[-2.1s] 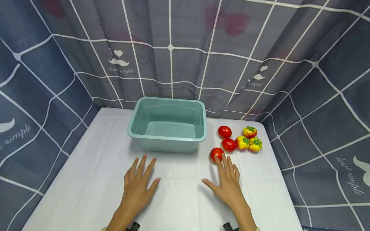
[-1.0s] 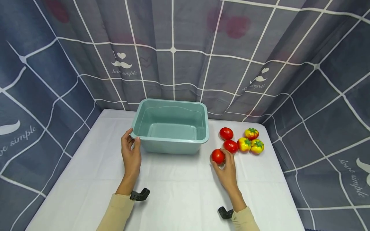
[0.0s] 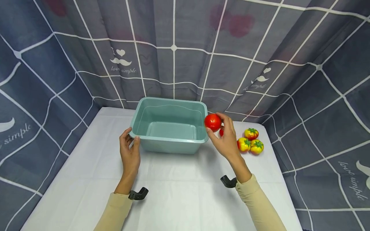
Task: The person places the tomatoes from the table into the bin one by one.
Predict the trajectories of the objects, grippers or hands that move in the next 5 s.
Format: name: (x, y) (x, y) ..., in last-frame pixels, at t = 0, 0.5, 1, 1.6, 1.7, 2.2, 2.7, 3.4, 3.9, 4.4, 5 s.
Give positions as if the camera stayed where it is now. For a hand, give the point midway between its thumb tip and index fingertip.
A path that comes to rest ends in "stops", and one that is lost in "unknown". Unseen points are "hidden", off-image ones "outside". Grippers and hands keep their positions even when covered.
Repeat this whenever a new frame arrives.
red tomato: (213, 122) (184, 116) (177, 132) stops
red and yellow tomato: (230, 146) (230, 146) (230, 146) (230, 146) (230, 146) (227, 146) (227, 145) (213, 119) (192, 116) (188, 118) (192, 134)
right hand: (211, 121) (180, 116) (173, 113) (220, 123) (226, 130) (227, 147) (227, 146) (212, 120) (189, 117) (186, 116) (204, 115)

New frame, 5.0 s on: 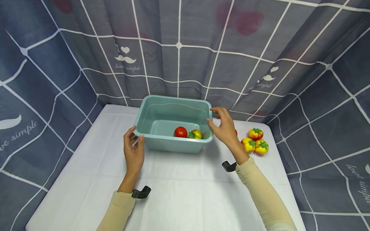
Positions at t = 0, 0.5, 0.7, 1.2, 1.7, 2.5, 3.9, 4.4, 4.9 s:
red tomato: (235, 133) (235, 133) (230, 132) (230, 132) (229, 122) (200, 108) (189, 123) stops
right hand: (208, 115) (228, 126) (227, 128) (228, 130) (227, 120) (196, 107) (245, 125) (242, 145) (242, 142)

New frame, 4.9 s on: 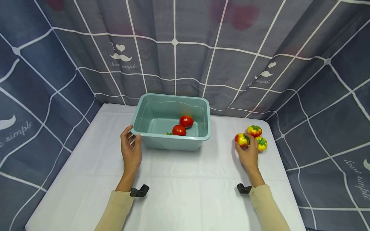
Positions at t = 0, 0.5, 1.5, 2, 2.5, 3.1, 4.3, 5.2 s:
yellow and red tomato: (242, 141) (228, 118) (192, 132) stops
yellow and red tomato: (261, 144) (261, 144) (261, 144) (261, 144) (260, 143) (259, 144) (175, 113) (151, 128)
right hand: (240, 139) (225, 118) (199, 114) (230, 118) (261, 140) (260, 143) (173, 113) (199, 112)

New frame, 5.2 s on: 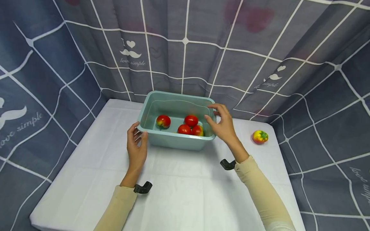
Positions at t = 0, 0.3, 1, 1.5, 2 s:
yellow and red tomato: (260, 137) (260, 137) (260, 137) (253, 127) (226, 107)
right hand: (206, 112) (243, 120) (261, 136) (253, 126) (225, 106)

